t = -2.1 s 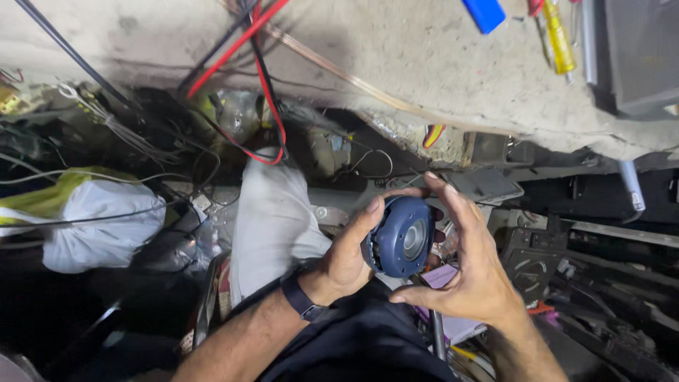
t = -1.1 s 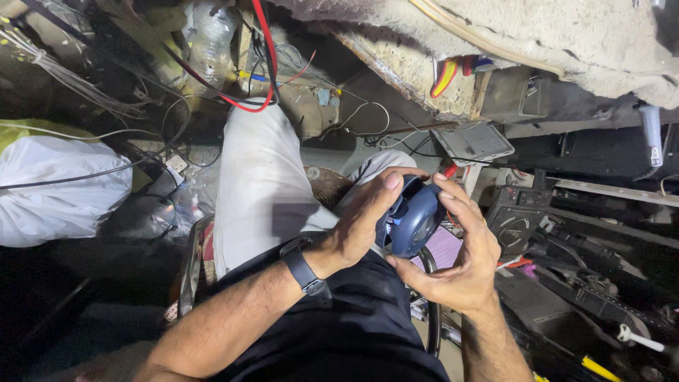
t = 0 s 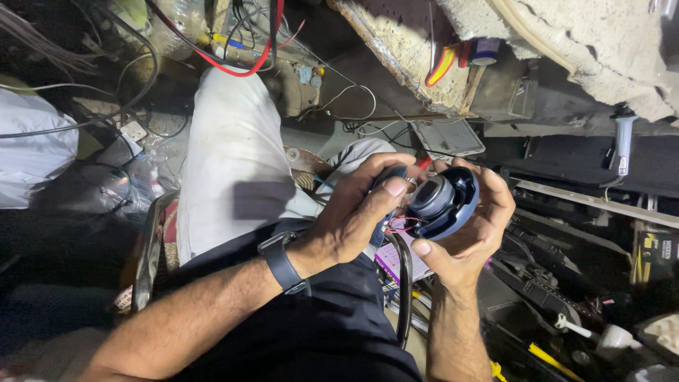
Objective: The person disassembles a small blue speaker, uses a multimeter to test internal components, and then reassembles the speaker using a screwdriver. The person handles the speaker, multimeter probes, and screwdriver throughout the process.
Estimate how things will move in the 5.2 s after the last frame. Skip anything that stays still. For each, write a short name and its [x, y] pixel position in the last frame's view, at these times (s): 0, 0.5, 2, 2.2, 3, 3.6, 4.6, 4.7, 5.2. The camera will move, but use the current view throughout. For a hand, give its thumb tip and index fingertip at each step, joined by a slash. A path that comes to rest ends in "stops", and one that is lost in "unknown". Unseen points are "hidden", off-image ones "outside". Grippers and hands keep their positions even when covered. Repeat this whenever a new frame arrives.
small round blue speaker: [433, 204] [414, 207] [385, 207] [386, 207] [387, 221] [373, 198] [437, 182] [465, 183] outside
left hand: [396, 184]/[412, 166] [386, 170]/[402, 155] [381, 170]/[406, 166] [380, 168]/[405, 162] [390, 179]/[408, 186] [403, 201]/[401, 182] [448, 208]/[479, 131] [483, 208]/[522, 118] outside
right hand: [414, 242]/[485, 177] [398, 251]/[452, 178] [370, 245]/[406, 175] [375, 245]/[411, 178] [371, 252]/[405, 183] [363, 261]/[393, 167] [393, 225]/[483, 206] [418, 215]/[493, 218] [577, 149]/outside

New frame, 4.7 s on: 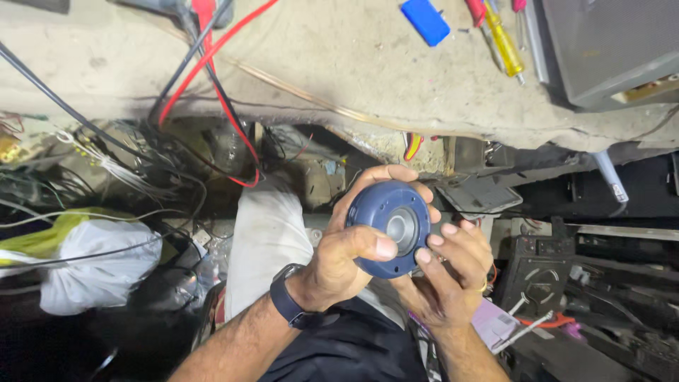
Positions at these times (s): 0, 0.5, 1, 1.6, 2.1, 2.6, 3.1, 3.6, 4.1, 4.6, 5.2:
small round blue speaker: [388, 228] [464, 150] [478, 2] outside [451, 36] [439, 44] [437, 41] outside outside outside outside
left hand: [379, 241]/[410, 176] [472, 141]/[471, 75] outside outside [392, 36]/outside [389, 75]/outside [399, 72]/outside [455, 25]/outside [484, 18]/outside [393, 11]/outside [345, 51]/outside
right hand: [378, 262]/[422, 252] [426, 190]/[519, 176] [450, 54]/[542, 9] [455, 45]/outside [456, 68]/[498, 27] [439, 76]/[486, 31] [431, 74]/[483, 19] [427, 46]/outside [403, 65]/[455, 38] outside [477, 11]/outside

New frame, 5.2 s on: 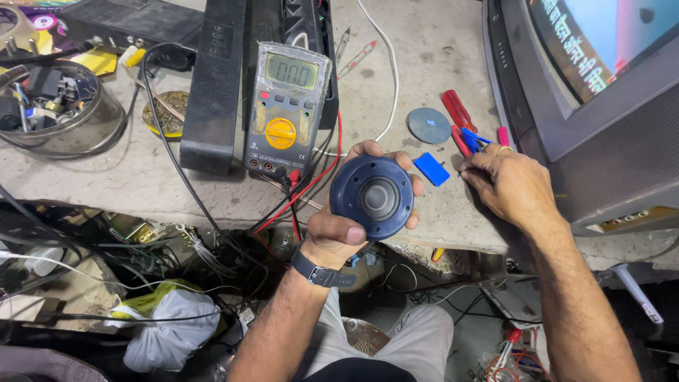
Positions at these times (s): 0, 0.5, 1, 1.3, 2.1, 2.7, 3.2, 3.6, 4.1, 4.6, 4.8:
small round blue speaker: [371, 197] [378, 216] [376, 214] [378, 215] [371, 208] [362, 199] [361, 199] [367, 205] [376, 215] stops
yellow screwdriver: [491, 179] [491, 179] [491, 179] [491, 179] [491, 179] [491, 179] [491, 185] [506, 193] [470, 247] [432, 271] [420, 275]
left hand: [356, 235]/[380, 155] [362, 256]/[390, 180] [351, 254]/[389, 178] [358, 261]/[395, 183] [355, 246]/[385, 166] [348, 234]/[369, 157] [350, 238]/[371, 158] [356, 246]/[375, 164] [360, 257]/[388, 174] [362, 259]/[390, 175] [368, 260]/[391, 177]
right hand: [466, 176]/[466, 165] [478, 173]/[481, 174] [382, 255]/[392, 246] [385, 261]/[391, 248] [398, 220]/[415, 219] [501, 183]/[500, 175] [497, 201]/[509, 196] [519, 219]/[524, 198] [498, 268]/[506, 244] [466, 300]/[462, 262] [452, 311]/[439, 275]

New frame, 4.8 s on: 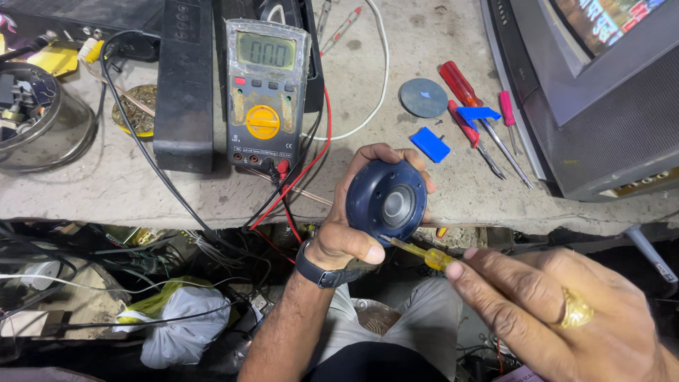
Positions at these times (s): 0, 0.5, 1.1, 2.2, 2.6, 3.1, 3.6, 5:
small round blue speaker: [386, 202] [389, 188] [391, 182] [399, 184] [401, 184] [403, 177] [406, 178] [411, 182]
yellow screwdriver: [433, 258] [414, 248] [399, 206] [438, 171] [472, 177] [464, 160] [458, 151] [479, 167]
left hand: [378, 251]/[395, 158] [398, 236]/[408, 146] [399, 228]/[418, 151] [404, 225]/[425, 150] [405, 226]/[425, 153] [410, 220]/[426, 146] [414, 221]/[427, 147] [425, 227]/[431, 151]
right hand: [473, 298]/[457, 263] [475, 278]/[471, 240] [447, 244]/[456, 238] [453, 252]/[439, 221] [447, 243]/[443, 229] [467, 239]/[458, 220] [469, 236]/[451, 212] [473, 235]/[466, 217]

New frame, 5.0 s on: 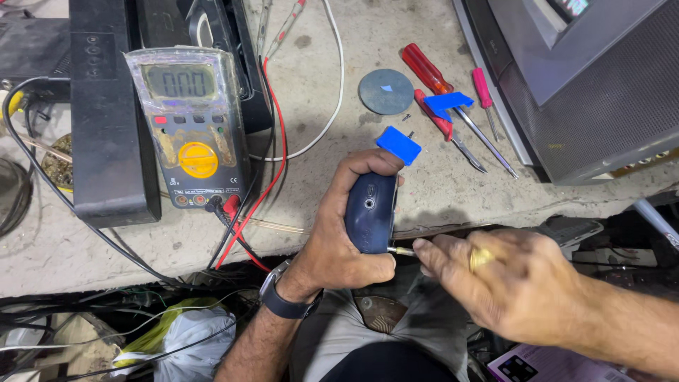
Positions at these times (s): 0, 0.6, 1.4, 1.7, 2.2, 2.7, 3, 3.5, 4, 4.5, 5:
yellow screwdriver: [406, 251] [412, 258] [407, 254] [440, 261] [449, 261] [442, 258] [413, 255] [416, 258] [413, 257] [413, 258] [412, 252]
right hand: [447, 266]/[438, 246] [423, 262]/[407, 257] [420, 272]/[412, 252] [442, 277]/[433, 255] [433, 274]/[429, 243] [437, 278]/[434, 253] [429, 261]/[417, 253] [428, 262]/[416, 256] [424, 261]/[413, 267] [428, 272]/[416, 262] [447, 278]/[426, 250]

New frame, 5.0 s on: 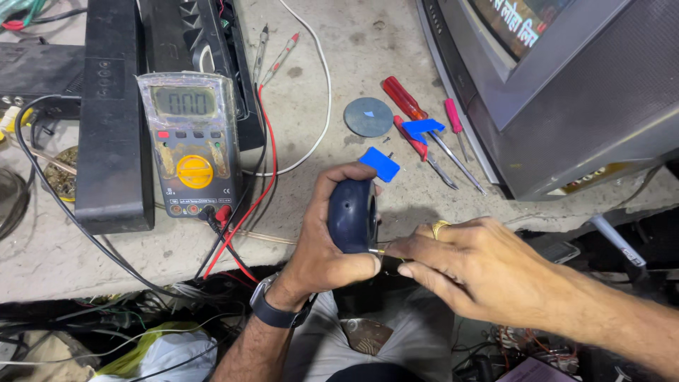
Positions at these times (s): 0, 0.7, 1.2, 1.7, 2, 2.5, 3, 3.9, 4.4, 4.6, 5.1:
small round blue speaker: [352, 216] [321, 225] [311, 240] [315, 260] [312, 261] [335, 328] [371, 356] [379, 357] [377, 360] [360, 360] [358, 372]
yellow screwdriver: [386, 254] [376, 140] [381, 146] [456, 142] [435, 212] [406, 269] [425, 333] [419, 348] [423, 342] [420, 342] [404, 371]
small dark screw: [386, 140] hidden hidden hidden [398, 231] [374, 293] hidden hidden hidden hidden hidden
left hand: [371, 260]/[361, 172] [310, 275]/[329, 174] [290, 291]/[314, 186] [295, 310]/[325, 214] [293, 310]/[324, 213] [295, 373]/[354, 292] outside/[390, 334] outside/[404, 333] outside/[398, 337] [331, 381]/[383, 341] outside/[380, 350]
right hand: [418, 276]/[399, 252] [392, 159]/[390, 139] [400, 161]/[398, 147] [434, 159]/[431, 158] [419, 230]/[414, 218] [393, 291]/[388, 283] [414, 346]/[407, 341] [403, 352]/[405, 340] [405, 350]/[404, 329] [426, 363]/[418, 332] outside/[416, 378]

